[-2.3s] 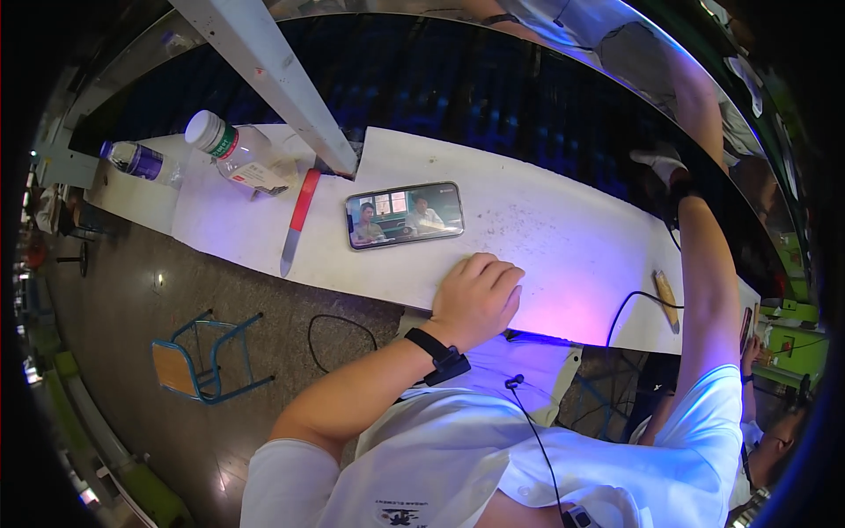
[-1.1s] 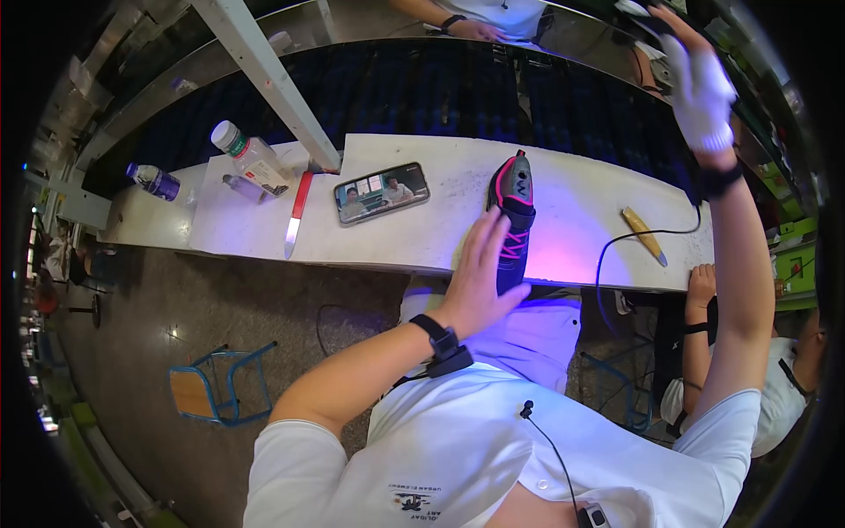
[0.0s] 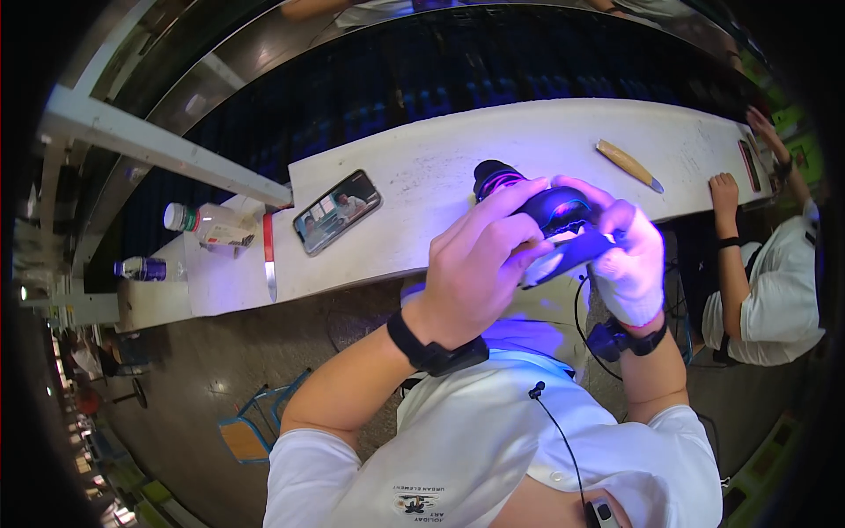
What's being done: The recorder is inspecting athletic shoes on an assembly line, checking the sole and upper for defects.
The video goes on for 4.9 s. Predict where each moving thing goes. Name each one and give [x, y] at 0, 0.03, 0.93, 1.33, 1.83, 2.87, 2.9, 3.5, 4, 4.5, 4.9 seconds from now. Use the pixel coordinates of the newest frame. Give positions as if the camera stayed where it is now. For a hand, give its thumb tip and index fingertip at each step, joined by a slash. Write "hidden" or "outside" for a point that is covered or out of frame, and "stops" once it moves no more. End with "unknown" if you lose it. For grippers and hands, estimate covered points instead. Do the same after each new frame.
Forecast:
black shoe upper with pink laces: [531, 198] [534, 202] [531, 245] [512, 238] [457, 246] [439, 252] [436, 253] [423, 244] [489, 225] [552, 233] [553, 228]
white and black shoe sole: [568, 256] [569, 255] [554, 297] [525, 289] [465, 292] [442, 302] [438, 302] [444, 275] [510, 274] [569, 274] [577, 270]
left hand: [537, 245]/[527, 229] [531, 246]/[529, 231] [523, 320]/[479, 280] [504, 306]/[488, 255] [462, 365]/[431, 252] [424, 340]/[411, 278] [421, 337]/[410, 280] [416, 296]/[384, 224] [441, 292]/[460, 211] [550, 293]/[534, 254] [577, 292]/[550, 265]
right hand: [597, 261]/[599, 232] [592, 261]/[596, 233] [536, 322]/[571, 287] [500, 323]/[541, 282] [467, 307]/[502, 263] [473, 302]/[492, 267] [473, 301]/[492, 266] [457, 267]/[466, 258] [512, 258]/[534, 228] [576, 322]/[598, 233] [582, 319]/[596, 229]

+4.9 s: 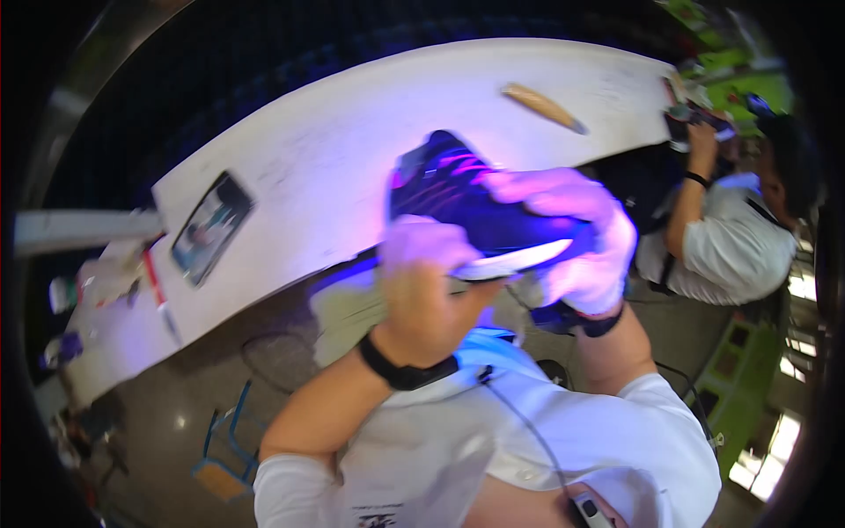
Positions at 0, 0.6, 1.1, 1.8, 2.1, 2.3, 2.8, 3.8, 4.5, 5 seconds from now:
black shoe upper with pink laces: [469, 205] [507, 187] [464, 183] [384, 132] [360, 134] [377, 132] [525, 150] [369, 255] [425, 233] hidden
white and black shoe sole: [512, 261] [527, 232] [483, 217] [437, 135] [446, 86] [426, 96] [547, 123] [389, 309] [460, 301] hidden
left hand: [510, 273]/[472, 252] [482, 249]/[467, 216] [439, 228]/[426, 195] [418, 188]/[391, 88] [389, 179]/[356, 111] [395, 156]/[355, 103] [515, 214]/[480, 115] [398, 332]/[331, 255] [448, 334]/[421, 259] [347, 205]/[332, 178]
right hand: [526, 316]/[529, 202] [580, 229]/[581, 191] [523, 221]/[524, 190] [384, 87]/[377, 57] [475, 6]/[416, 9] [380, 42]/[341, 38] [590, 105]/[498, 44] [402, 315]/[401, 190] [489, 205]/[503, 150] unknown

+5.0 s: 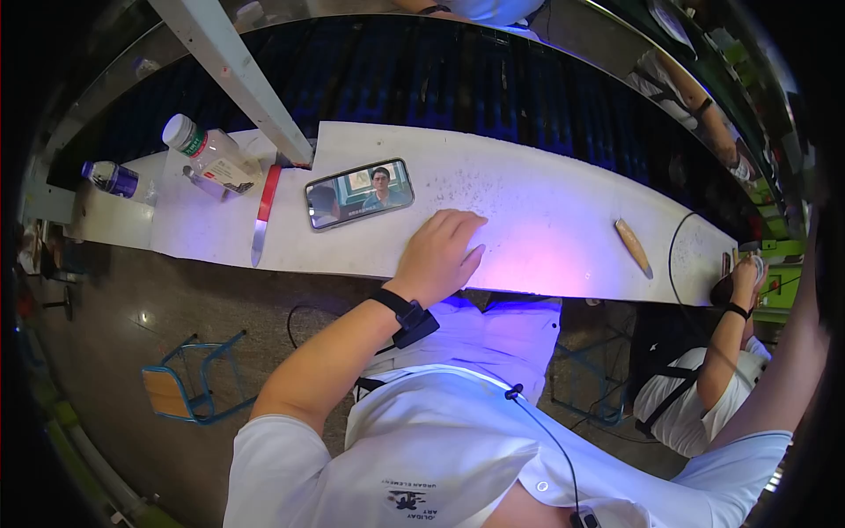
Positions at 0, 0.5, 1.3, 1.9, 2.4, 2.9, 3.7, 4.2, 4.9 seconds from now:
left hand: [477, 247]/[480, 220] [469, 247]/[471, 227] [488, 217]/[484, 214] [487, 208]/[483, 207] [488, 213]/[484, 212] stops

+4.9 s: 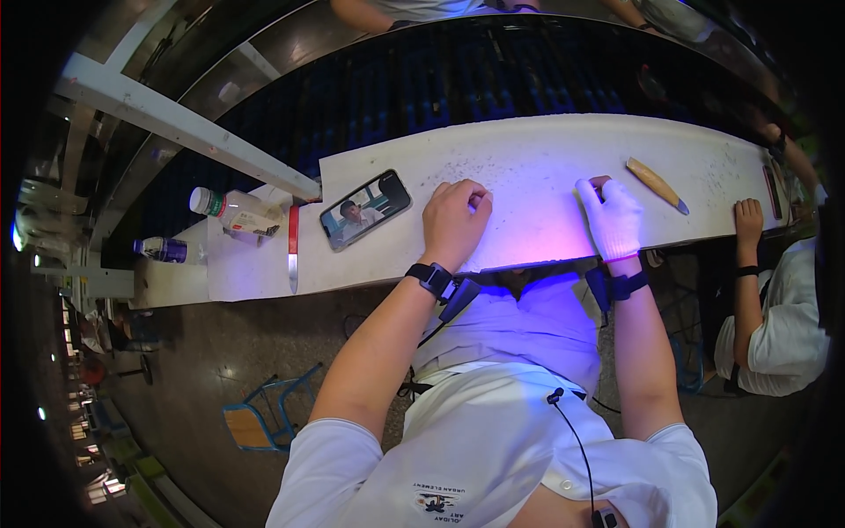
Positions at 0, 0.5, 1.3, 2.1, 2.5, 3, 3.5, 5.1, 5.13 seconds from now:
right hand: [583, 184]/[592, 189] [582, 185]/[591, 189] [581, 185]/[590, 189] [712, 469]/[721, 457] outside outside outside unknown

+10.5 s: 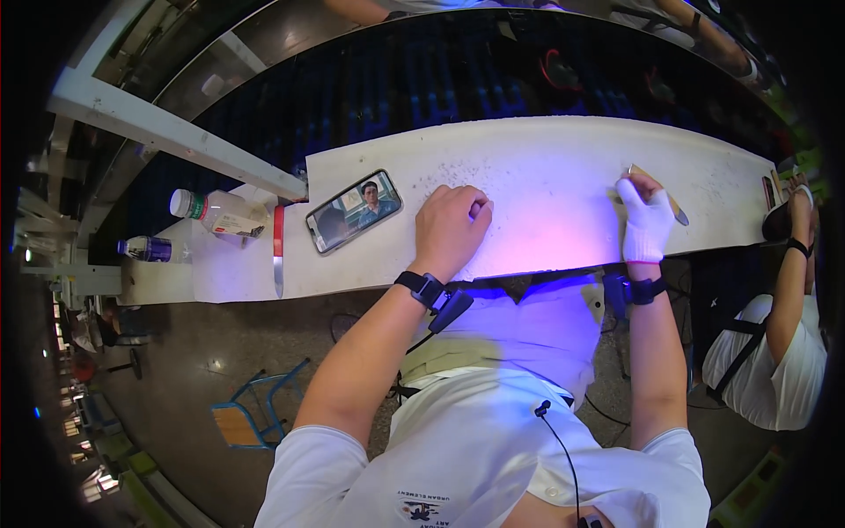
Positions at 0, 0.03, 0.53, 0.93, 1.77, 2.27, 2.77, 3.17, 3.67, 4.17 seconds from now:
black shoe upper with pink laces: [560, 70] [560, 70] [560, 70] [560, 70] [560, 70] [533, 73] [524, 166] [492, 191] [496, 183] [560, 240]
white and black shoe sole: hidden hidden hidden hidden hidden hidden outside outside [653, 256] [620, 295]
left hand: [487, 208]/[482, 210] [487, 209]/[482, 210] [486, 212]/[480, 212] [488, 211]/[482, 212] [491, 170]/[487, 168] [540, 75]/[503, 71] [499, 166]/[511, 155] [471, 250]/[461, 195] [549, 171]/[516, 159] [551, 259]/[519, 219]
right hand: [625, 179]/[632, 174] [623, 179]/[630, 173] [589, 162]/[600, 153] outside outside unknown

